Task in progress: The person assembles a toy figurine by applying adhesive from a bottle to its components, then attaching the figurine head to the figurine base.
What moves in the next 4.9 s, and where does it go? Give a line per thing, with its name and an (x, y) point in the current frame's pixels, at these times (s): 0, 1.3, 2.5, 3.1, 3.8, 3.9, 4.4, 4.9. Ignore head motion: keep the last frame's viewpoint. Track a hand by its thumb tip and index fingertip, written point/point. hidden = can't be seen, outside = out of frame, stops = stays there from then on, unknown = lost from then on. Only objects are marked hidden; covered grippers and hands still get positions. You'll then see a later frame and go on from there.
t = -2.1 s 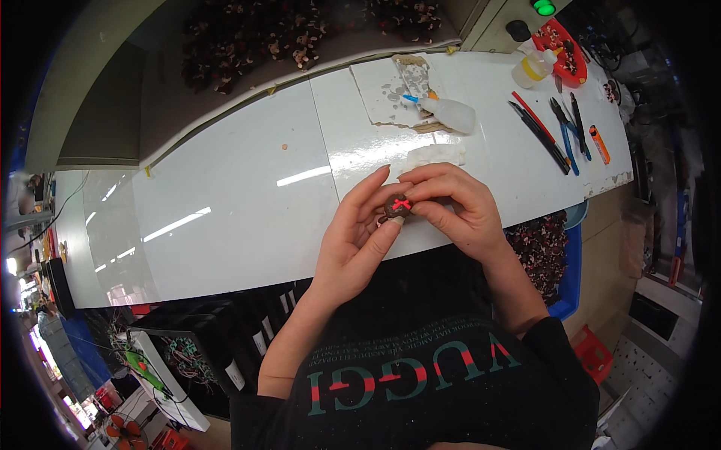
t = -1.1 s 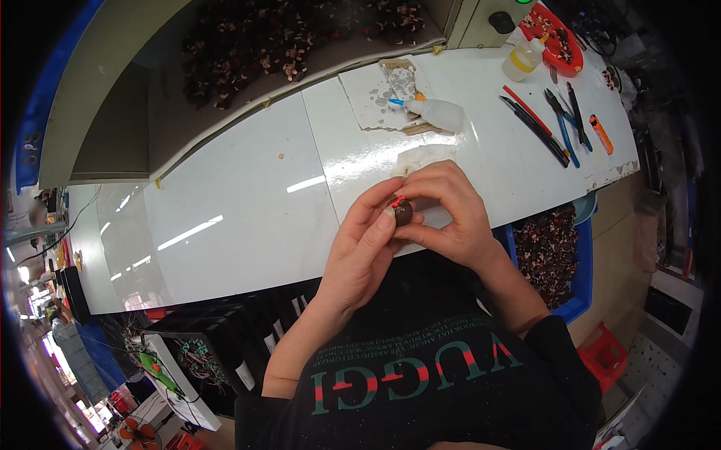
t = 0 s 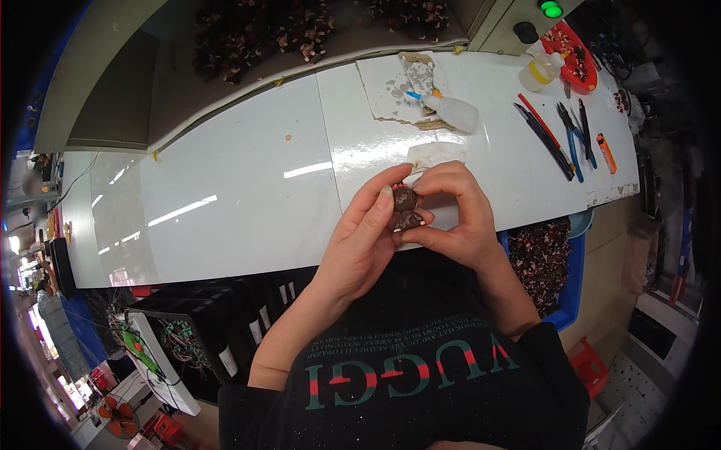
small dark brown toy figurine: (404, 209) (417, 213) (415, 213) (406, 225) (408, 226) stops
black craft knife: (546, 141) (546, 141) (542, 143) (474, 222) (443, 220) (443, 220) (435, 222) (446, 222)
left hand: (381, 190)/(406, 169) (414, 223)/(428, 190) (411, 225)/(426, 192) (403, 236)/(414, 203) (408, 240)/(417, 206) stops
right hand: (403, 237)/(422, 189) (413, 231)/(431, 202) (543, 154)/(545, 133) (460, 232)/(452, 219) (425, 231)/(431, 223) (425, 231)/(431, 223) (427, 234)/(436, 231) (429, 234)/(431, 230)

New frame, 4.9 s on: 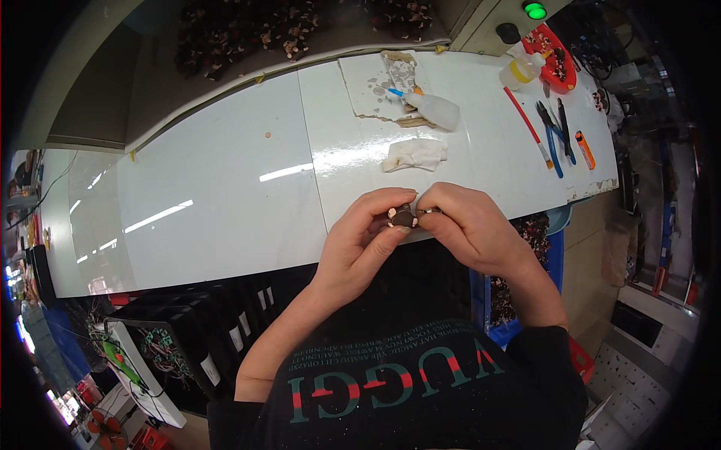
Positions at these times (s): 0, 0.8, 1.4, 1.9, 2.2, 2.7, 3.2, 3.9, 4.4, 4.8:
small dark brown toy figurine: (402, 216) (393, 207) (394, 207) (393, 207) (391, 207) (392, 205) (390, 208) (392, 207) (398, 215) (398, 215)
black craft knife: (435, 210) (437, 209) (440, 209) (436, 210) (435, 210) (455, 203) (435, 215) (427, 200) (428, 213) (422, 212)
left hand: (400, 229)/(407, 195) (392, 224)/(392, 173) (394, 224)/(387, 168) (392, 226)/(385, 168) (391, 226)/(383, 166) (393, 225)/(383, 165) (393, 228)/(379, 165) (398, 226)/(382, 164) (396, 230)/(404, 193) (398, 230)/(405, 194)
right hand: (422, 218)/(422, 216) (420, 221)/(405, 194) (421, 221)/(406, 192) (422, 220)/(404, 196) (419, 219)/(402, 193) (434, 206)/(419, 178) (418, 223)/(400, 193) (427, 209)/(408, 186) (415, 222)/(423, 216) (412, 223)/(422, 217)

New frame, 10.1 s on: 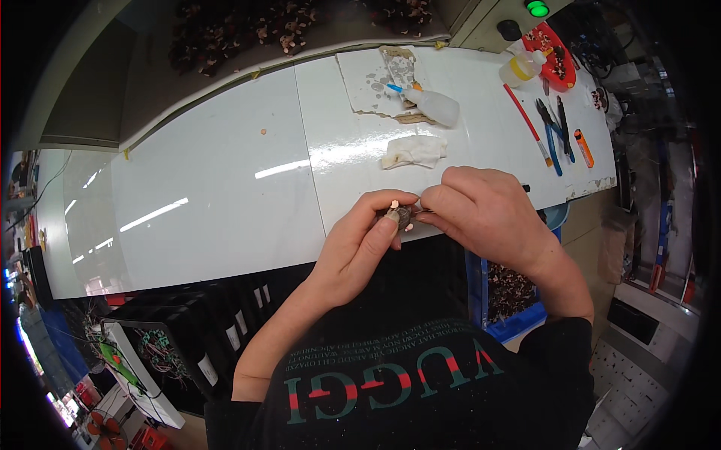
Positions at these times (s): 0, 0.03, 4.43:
left hand: (390, 220)/(407, 198) (390, 221)/(407, 198) (387, 226)/(403, 212)

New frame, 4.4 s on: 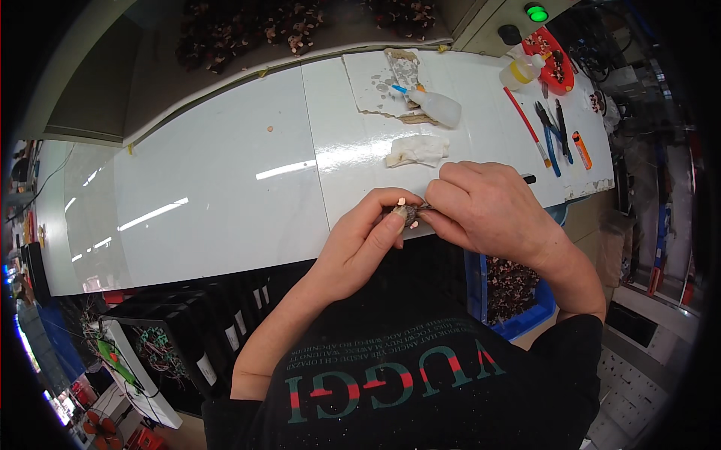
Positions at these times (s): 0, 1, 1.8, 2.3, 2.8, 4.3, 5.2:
small dark brown toy figurine: (406, 215) (407, 216) (410, 214) (404, 218) (385, 227) (382, 230) (369, 247)
black craft knife: (426, 206) (461, 204) (431, 214) (459, 204) (437, 182) (432, 217) (417, 232)
left hand: (399, 215)/(413, 203) (402, 227)/(420, 189) (405, 227)/(423, 194) (392, 218)/(402, 177) (367, 204)/(404, 183) (362, 201)/(402, 189) (370, 194)/(413, 190)
right hand: (429, 215)/(445, 203) (449, 212)/(448, 205) (419, 227)/(432, 212) (430, 206)/(424, 189) (431, 189)/(429, 183) (402, 228)/(397, 208) (403, 243)/(418, 227)

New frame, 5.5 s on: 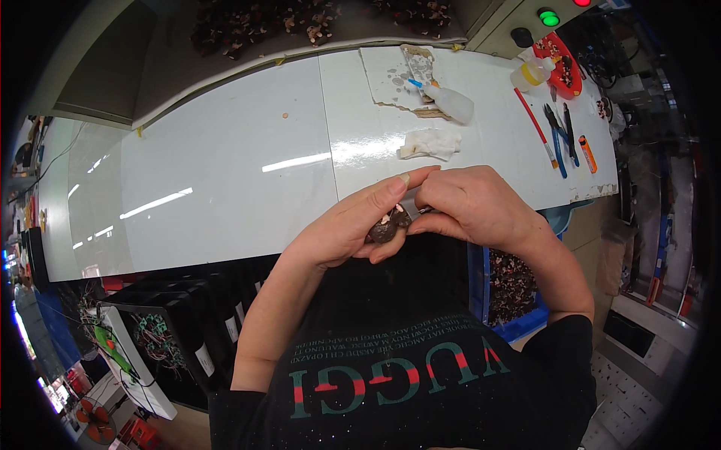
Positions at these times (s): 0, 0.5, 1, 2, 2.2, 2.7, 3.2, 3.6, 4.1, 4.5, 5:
small dark brown toy figurine: (388, 225) (383, 225) (386, 215) (406, 369) (396, 384) (312, 371) (311, 250) (304, 213) (298, 219) (299, 225) (298, 229)
black craft knife: (426, 209) (421, 210) (444, 186) (462, 348) (444, 367) (349, 358) (407, 220) (347, 208) (321, 212) (320, 217) (322, 222)
left hand: (399, 170)/(430, 174) (395, 171)/(426, 175) (376, 180)/(398, 152) (418, 367)/(405, 327) (408, 380)/(391, 343) (334, 371)/(286, 328) (337, 263)/(308, 197) (333, 217)/(308, 158) (323, 223)/(298, 164) (321, 228)/(297, 169) (323, 228)/(294, 175)
right hand: (414, 233)/(435, 208) (413, 232)/(422, 208) (417, 195)/(410, 188) (432, 365)/(428, 342) (424, 389)/(416, 361) (332, 377)/(325, 347) (394, 235)/(384, 230) (333, 223)/(343, 211) (310, 225)/(331, 213) (309, 229)/(330, 218) (311, 236)/(325, 224)

